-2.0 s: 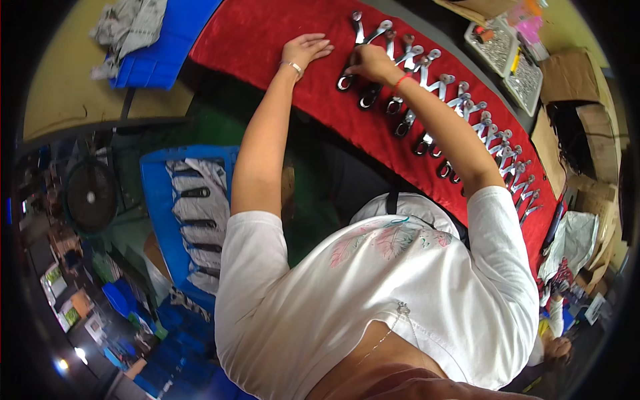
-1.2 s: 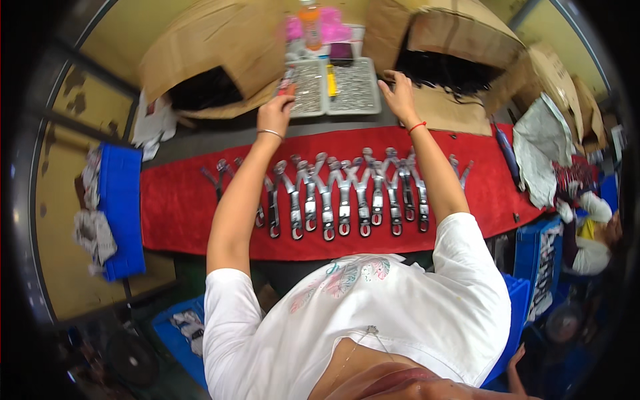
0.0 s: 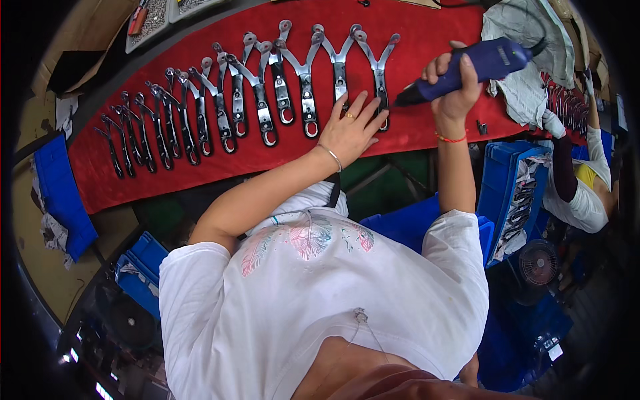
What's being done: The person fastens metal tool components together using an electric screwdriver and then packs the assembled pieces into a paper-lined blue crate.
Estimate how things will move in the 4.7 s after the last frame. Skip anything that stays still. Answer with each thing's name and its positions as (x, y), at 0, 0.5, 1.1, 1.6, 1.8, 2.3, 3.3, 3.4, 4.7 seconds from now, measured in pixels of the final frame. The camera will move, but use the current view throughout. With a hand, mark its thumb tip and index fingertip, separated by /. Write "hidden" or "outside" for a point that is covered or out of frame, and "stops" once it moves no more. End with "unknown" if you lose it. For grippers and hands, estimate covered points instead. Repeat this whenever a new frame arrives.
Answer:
blue electric screwdriver: (470, 68) (461, 80) (453, 77) (449, 99) (445, 104) (434, 98) (373, 89) (372, 92) (278, 93)
left hand: (375, 141)/(386, 113) (379, 135)/(385, 113) (379, 128)/(384, 113) (379, 128)/(383, 116) (379, 127)/(382, 117) (377, 130)/(383, 116) (344, 124)/(344, 108) (344, 124)/(344, 109) (317, 137)/(314, 119)
right hand: (466, 59)/(453, 43) (462, 73)/(455, 43) (450, 75)/(436, 48) (447, 99)/(440, 70) (442, 105)/(436, 74) (434, 105)/(427, 69) (405, 79)/(391, 45) (404, 84)/(390, 49) (326, 81)/(306, 51)

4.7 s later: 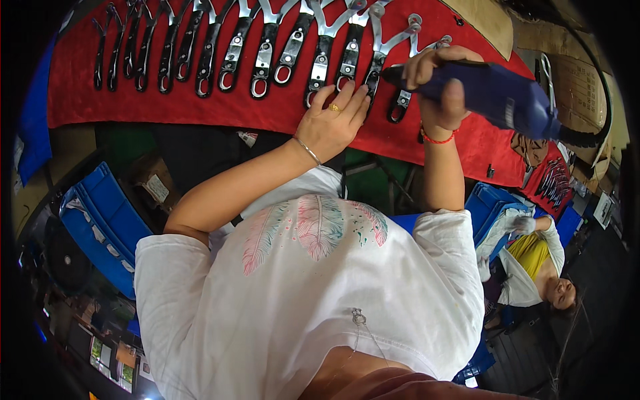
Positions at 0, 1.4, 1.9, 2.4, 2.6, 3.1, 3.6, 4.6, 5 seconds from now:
blue electric screwdriver: (480, 92) (462, 38) (461, 63) (455, 74) (445, 73) (435, 57) (409, 43) (384, 64) (384, 0)
left hand: (359, 119)/(366, 100) (348, 98)/(352, 73) (349, 96)/(351, 77) (349, 95)/(351, 78) (349, 95)/(351, 78) (323, 116)/(325, 88) (317, 111)/(323, 91) (318, 110)/(321, 93) (291, 91)/(295, 67)
right hand: (456, 88)/(443, 44) (451, 35)/outside (451, 61)/(429, 14) (449, 77)/(426, 28) (428, 78)/(406, 31) (424, 60)/(405, 6) (383, 49)/(361, 2) (362, 82)/(349, 26) (385, 2)/outside

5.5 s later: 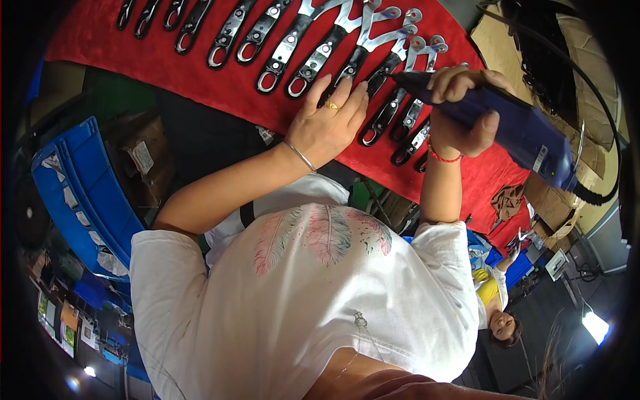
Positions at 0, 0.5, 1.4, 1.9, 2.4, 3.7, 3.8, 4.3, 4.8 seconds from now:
blue electric screwdriver: (495, 118) (494, 118) (486, 142) (481, 138) (474, 107) (445, 148) (446, 144) (454, 63) (445, 51)
left hand: (351, 116)/(363, 97) (353, 118)/(363, 98) (354, 116)/(360, 100) (353, 117)/(360, 100) (323, 121)/(338, 95) (325, 121)/(333, 97) (325, 122)/(333, 98) (305, 98)/(312, 73) (304, 103)/(311, 73)
right hand: (497, 125)/(492, 67) (501, 129)/(494, 71) (484, 153)/(479, 86) (472, 142)/(463, 81) (472, 113)/(460, 46) (431, 158)/(414, 89) (430, 153)/(412, 80) (453, 66)/(434, 0) (432, 56)/outside

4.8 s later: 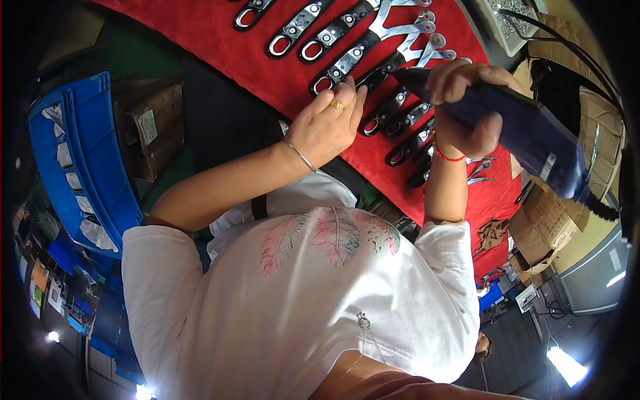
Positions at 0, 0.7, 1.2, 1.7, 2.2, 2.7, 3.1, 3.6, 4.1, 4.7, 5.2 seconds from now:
blue electric screwdriver: (505, 122) (484, 148) (482, 147) (494, 97) (488, 79) (475, 102) (454, 116) (498, 45) (489, 20) (459, 38) outside
left hand: (347, 113)/(361, 86) (351, 112)/(359, 92) (353, 113)/(360, 93) (330, 101)/(348, 76) (323, 101)/(338, 75) (326, 100)/(339, 77) (326, 99)/(337, 77) (322, 69)/(336, 42) (321, 67)/(332, 43) (322, 66)/(328, 48) (302, 60)/(312, 33)
right hand: (495, 123)/(487, 60) (476, 157)/(475, 88) (474, 157)/(472, 86) (505, 111)/(492, 39) (495, 86)/(473, 19) (480, 117)/(458, 30) (445, 128)/(421, 43) (505, 49)/outside (481, 21)/outside (449, 40)/outside outside

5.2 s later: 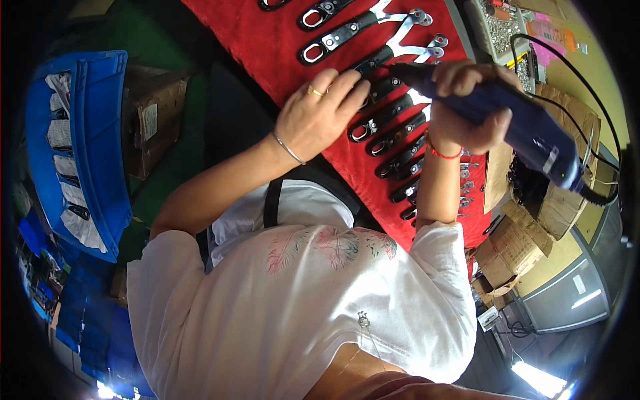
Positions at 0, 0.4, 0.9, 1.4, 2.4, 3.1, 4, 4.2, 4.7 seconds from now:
blue electric screwdriver: (502, 118) (491, 108) (478, 123) (479, 89) (479, 36) (459, 50) outside outside outside
left hand: (346, 104)/(362, 83) (332, 103)/(351, 79) (338, 100)/(346, 81) (337, 94)/(345, 74) (316, 67)/(329, 46) (319, 67)/(327, 50) (314, 36)/(330, 10) stops
right hand: (509, 122)/(499, 65) (486, 106)/(473, 48) (475, 122)/(463, 59) (489, 98)/(468, 34) (475, 34)/outside (442, 52)/outside outside outside outside

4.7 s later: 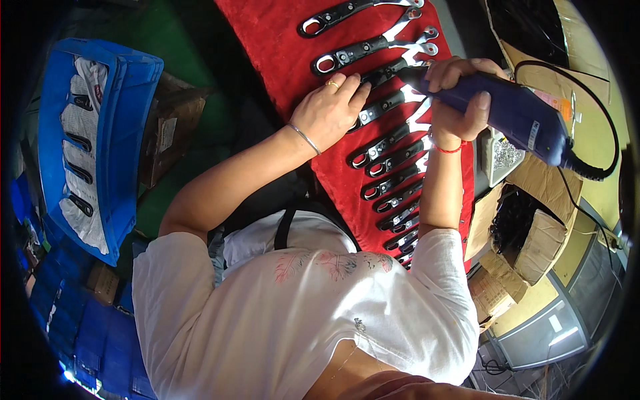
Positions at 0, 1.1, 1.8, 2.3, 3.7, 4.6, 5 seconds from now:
blue electric screwdriver: (492, 107) (487, 113) (498, 126) (472, 235) (450, 234) (464, 270) (463, 261)
Y-shaped metal tool with black handle: (387, 72) (387, 72) (391, 71) (398, 67) (352, 55) (346, 76) (346, 76)
left hand: (347, 103)/(367, 83) (349, 99)/(364, 82) (358, 97)/(371, 76) (407, 68)/(401, 74) (336, 74)/(324, 80) (495, 136)/(496, 135) (504, 154)/(504, 150)
right hand: (486, 102)/(479, 58) (481, 107)/(472, 60) (495, 123)/(491, 84) (484, 238)/(486, 214) (468, 234)/(465, 213) (472, 272)/(475, 254) (475, 266)/(479, 249)

